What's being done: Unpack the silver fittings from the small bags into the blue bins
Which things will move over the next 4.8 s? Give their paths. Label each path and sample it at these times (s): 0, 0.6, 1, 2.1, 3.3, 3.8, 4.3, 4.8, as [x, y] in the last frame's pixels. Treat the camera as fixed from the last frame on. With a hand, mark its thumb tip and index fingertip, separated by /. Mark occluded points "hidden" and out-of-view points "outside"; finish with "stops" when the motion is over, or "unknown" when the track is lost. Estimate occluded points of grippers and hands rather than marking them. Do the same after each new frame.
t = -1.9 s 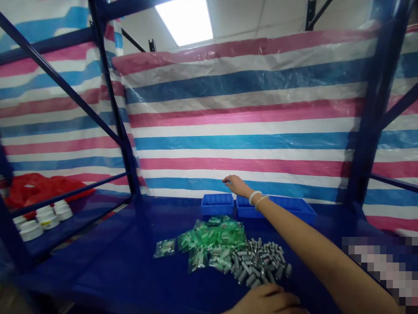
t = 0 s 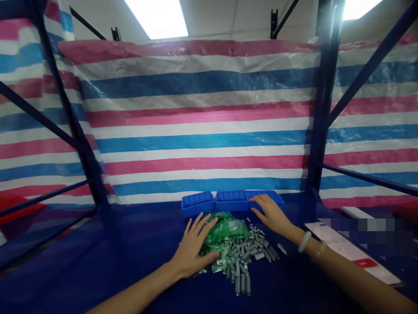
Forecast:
silver cylindrical fitting: hidden hidden hidden hidden [265, 264] [262, 271] [263, 265] [261, 189]
left hand: [218, 255]/[217, 221] [196, 207]/[205, 204] [195, 206]/[205, 200] [246, 296]/[240, 281] [255, 268]/[255, 258] [253, 277]/[250, 275] [257, 279]/[264, 283] [216, 205]/[219, 205]
right hand: [253, 208]/[248, 203] [246, 200]/[238, 200] [253, 202]/[244, 199] unknown

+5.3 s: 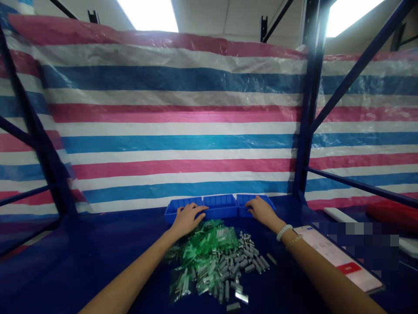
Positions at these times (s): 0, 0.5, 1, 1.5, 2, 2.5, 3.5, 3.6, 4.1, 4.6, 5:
silver cylindrical fitting: hidden hidden [260, 235] [224, 230] [222, 233] [234, 223] [247, 239] [230, 233] [226, 234] [227, 233] [244, 191]
left hand: [204, 213]/[208, 208] [200, 214]/[204, 208] [208, 214]/[211, 206] [223, 226]/[222, 233] [225, 234]/[222, 232] [221, 236]/[226, 228] [232, 242]/[232, 235] [227, 231]/[227, 229] [231, 241]/[227, 232] [224, 236]/[223, 230] [215, 231]/[215, 220]
right hand: [251, 210]/[245, 208] [254, 222]/[252, 211] [259, 234]/[263, 235] [225, 234]/[222, 231] [224, 238]/[227, 233] [236, 225]/[234, 223] [248, 246]/[248, 243] [235, 241]/[234, 237] [229, 238]/[222, 236] [221, 244]/[228, 234] [244, 195]/[242, 191]

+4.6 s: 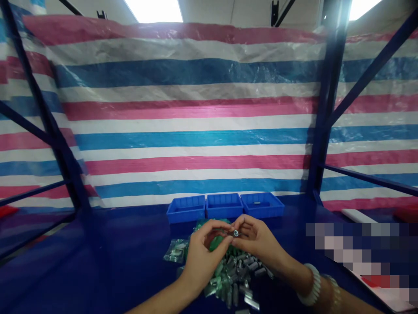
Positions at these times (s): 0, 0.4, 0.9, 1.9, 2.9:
silver cylindrical fitting: [235, 233] [254, 189] hidden hidden hidden
silver cylindrical fitting: hidden hidden hidden [232, 232] [240, 211]
left hand: [232, 237]/[232, 230] [222, 230]/[223, 219] [224, 233]/[226, 223] [229, 228]/[229, 234] [223, 229]/[226, 232]
right hand: [229, 245]/[236, 234] [254, 194]/[251, 189] [268, 246]/[263, 245] [232, 237]/[230, 231] [240, 213]/[236, 213]

